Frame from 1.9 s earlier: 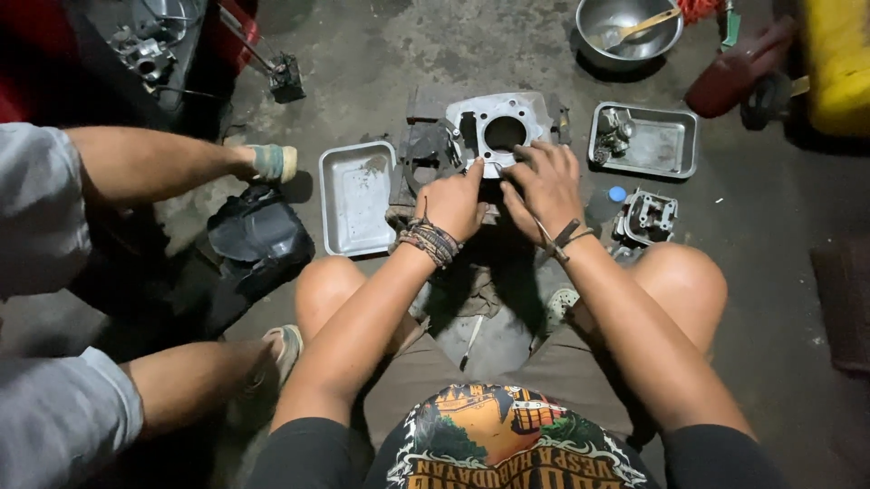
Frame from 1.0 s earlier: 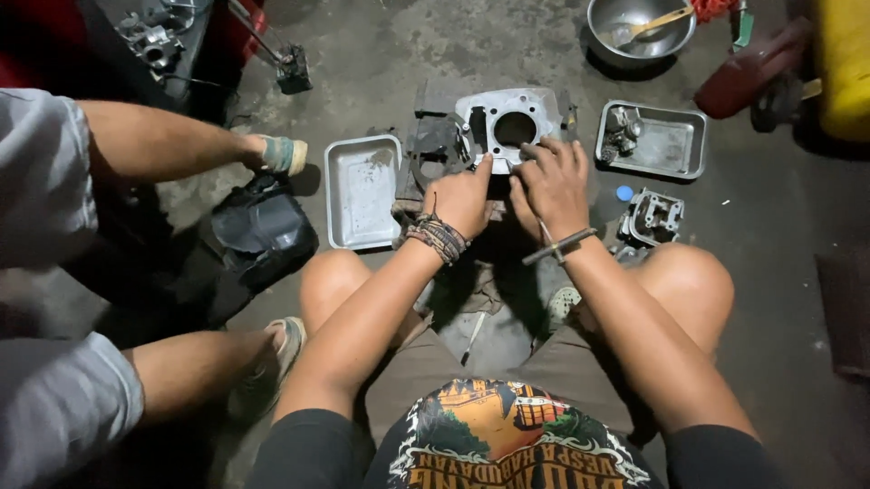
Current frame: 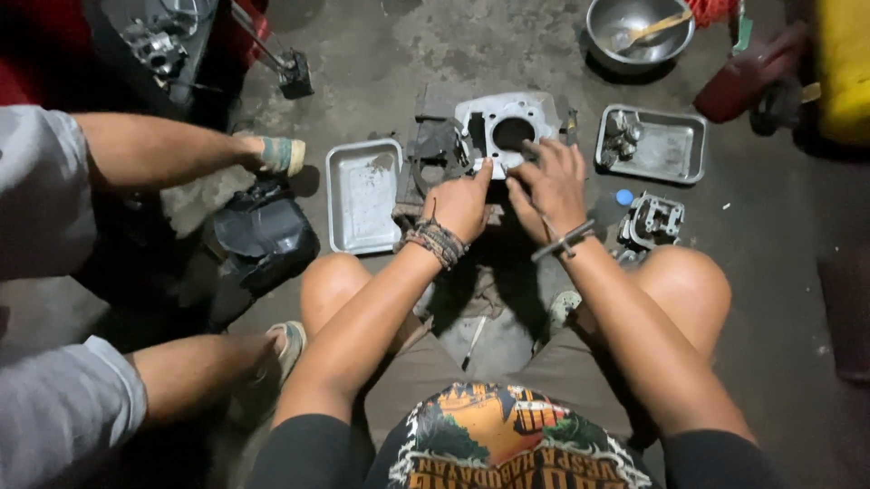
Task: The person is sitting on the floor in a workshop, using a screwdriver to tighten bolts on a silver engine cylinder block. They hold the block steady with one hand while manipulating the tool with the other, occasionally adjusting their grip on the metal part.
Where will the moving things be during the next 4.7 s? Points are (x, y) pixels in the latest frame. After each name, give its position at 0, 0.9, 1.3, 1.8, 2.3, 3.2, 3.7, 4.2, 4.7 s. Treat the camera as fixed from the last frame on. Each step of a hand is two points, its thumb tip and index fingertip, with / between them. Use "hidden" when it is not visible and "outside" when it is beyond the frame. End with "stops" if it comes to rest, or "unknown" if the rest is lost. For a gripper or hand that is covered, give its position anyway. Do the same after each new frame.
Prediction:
metal T-handle tool: (545, 221) (534, 234) (535, 237) (531, 238) (538, 230) (533, 237) (534, 236) (535, 233) (536, 229)

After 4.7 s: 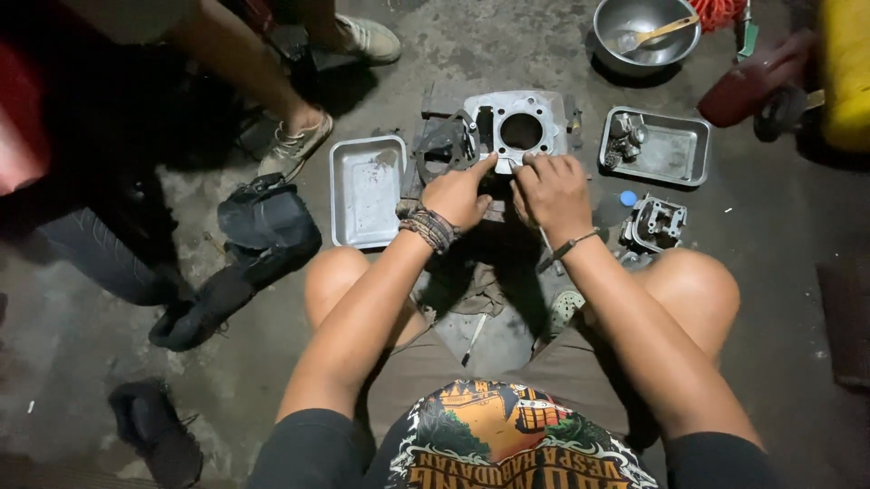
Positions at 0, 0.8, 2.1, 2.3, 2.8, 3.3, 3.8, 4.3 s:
left hand: (484, 199)/(489, 154) (482, 201)/(488, 155) (478, 210)/(481, 160) (478, 210)/(482, 161) (479, 207)/(481, 164) (479, 204)/(477, 173) stops

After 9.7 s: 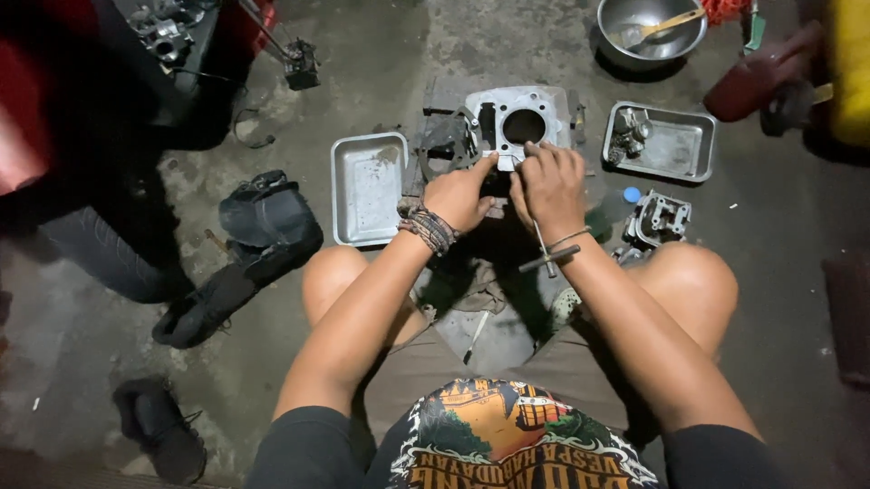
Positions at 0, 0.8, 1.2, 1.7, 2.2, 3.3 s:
metal T-handle tool: (537, 230) (549, 222) (542, 226) (580, 215) (574, 216) (620, 175)
left hand: (488, 200)/(491, 156) (488, 202)/(491, 159) (488, 202)/(491, 159) (488, 204)/(492, 160) (497, 211)/(503, 164) (498, 215)/(504, 162)
right hand: (512, 174)/(524, 172) (521, 172)/(528, 168) (510, 181)/(520, 173) (547, 172)/(552, 168) (541, 177)/(547, 172) (574, 148)/(576, 157)

